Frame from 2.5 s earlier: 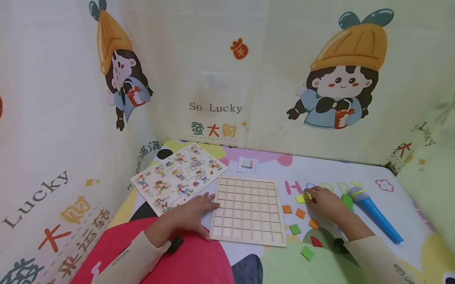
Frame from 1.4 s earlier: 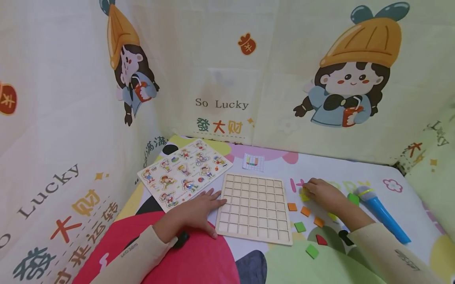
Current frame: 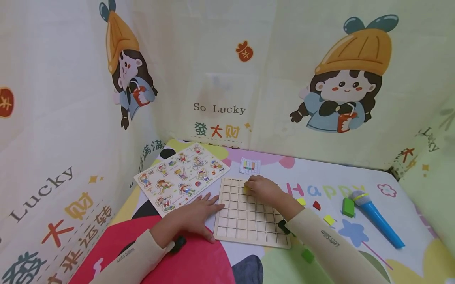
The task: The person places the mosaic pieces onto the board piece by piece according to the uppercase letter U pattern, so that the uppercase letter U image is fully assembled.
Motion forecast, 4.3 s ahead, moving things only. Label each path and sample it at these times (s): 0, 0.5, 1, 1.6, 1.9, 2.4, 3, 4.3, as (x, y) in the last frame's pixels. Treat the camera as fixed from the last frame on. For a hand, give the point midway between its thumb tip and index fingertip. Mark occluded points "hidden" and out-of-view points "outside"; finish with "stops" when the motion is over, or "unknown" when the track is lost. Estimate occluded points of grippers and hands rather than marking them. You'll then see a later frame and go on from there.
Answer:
yellow square mosaic tile: (247, 189) (239, 189) (234, 189) stops
right hand: (246, 192) (237, 192) (232, 191) (236, 192) (246, 192) (266, 195) (290, 197) (298, 201)

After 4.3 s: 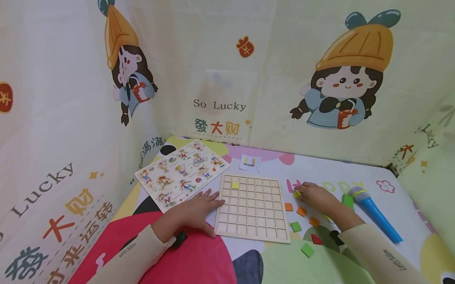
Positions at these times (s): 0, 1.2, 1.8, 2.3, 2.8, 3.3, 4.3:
yellow square mosaic tile: (296, 194) (264, 191) (247, 191) (238, 191) (234, 192) stops
right hand: (298, 197) (264, 196) (246, 196) (237, 195) (233, 195) (233, 196) (243, 197)

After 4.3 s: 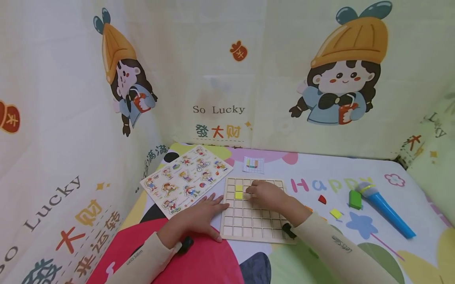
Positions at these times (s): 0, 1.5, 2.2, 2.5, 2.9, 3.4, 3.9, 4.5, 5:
yellow square mosaic tile: (336, 214) hidden hidden (334, 210) (337, 212) (336, 213) (336, 212) (335, 212) (327, 208)
right hand: (247, 200) (300, 206) (326, 214) (332, 216) (334, 218) (336, 218) (335, 218) (334, 219) (325, 215)

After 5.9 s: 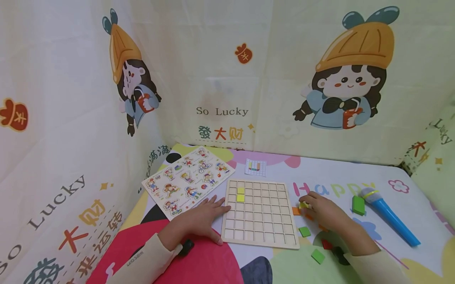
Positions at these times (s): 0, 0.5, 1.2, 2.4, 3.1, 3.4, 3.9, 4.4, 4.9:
yellow square mosaic tile: (304, 205) (291, 203) (277, 202) (250, 204) (243, 205) stops
right hand: (302, 211) (289, 209) (273, 207) (247, 210) (240, 210) (238, 210) (236, 209) (238, 209) (253, 207)

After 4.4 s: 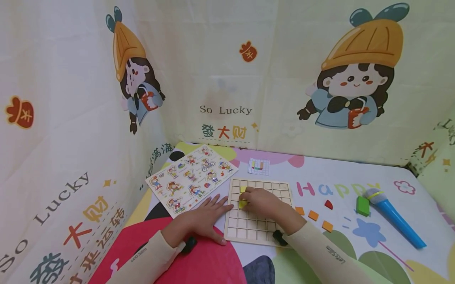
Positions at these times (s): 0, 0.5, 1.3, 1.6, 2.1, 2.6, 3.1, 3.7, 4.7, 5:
right hand: (241, 208) (256, 206) (299, 204) (314, 207) (327, 210) (330, 207) (331, 211) (327, 216) (325, 214) (321, 212)

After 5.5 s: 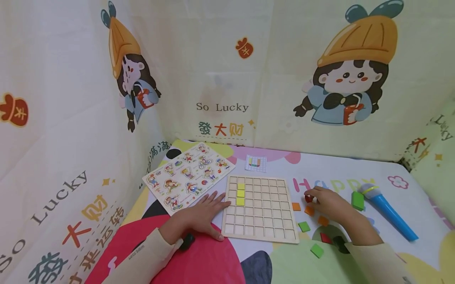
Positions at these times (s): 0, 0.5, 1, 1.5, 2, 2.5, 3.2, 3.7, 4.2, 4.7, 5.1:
red quarter-circle mosaic tile: (309, 198) (301, 197) (292, 198) (284, 198) (276, 198) (269, 199) (253, 204) (245, 208) (241, 208) stops
right hand: (308, 204) (299, 202) (289, 203) (282, 202) (274, 203) (266, 206) (250, 209) (242, 213) (238, 213) stops

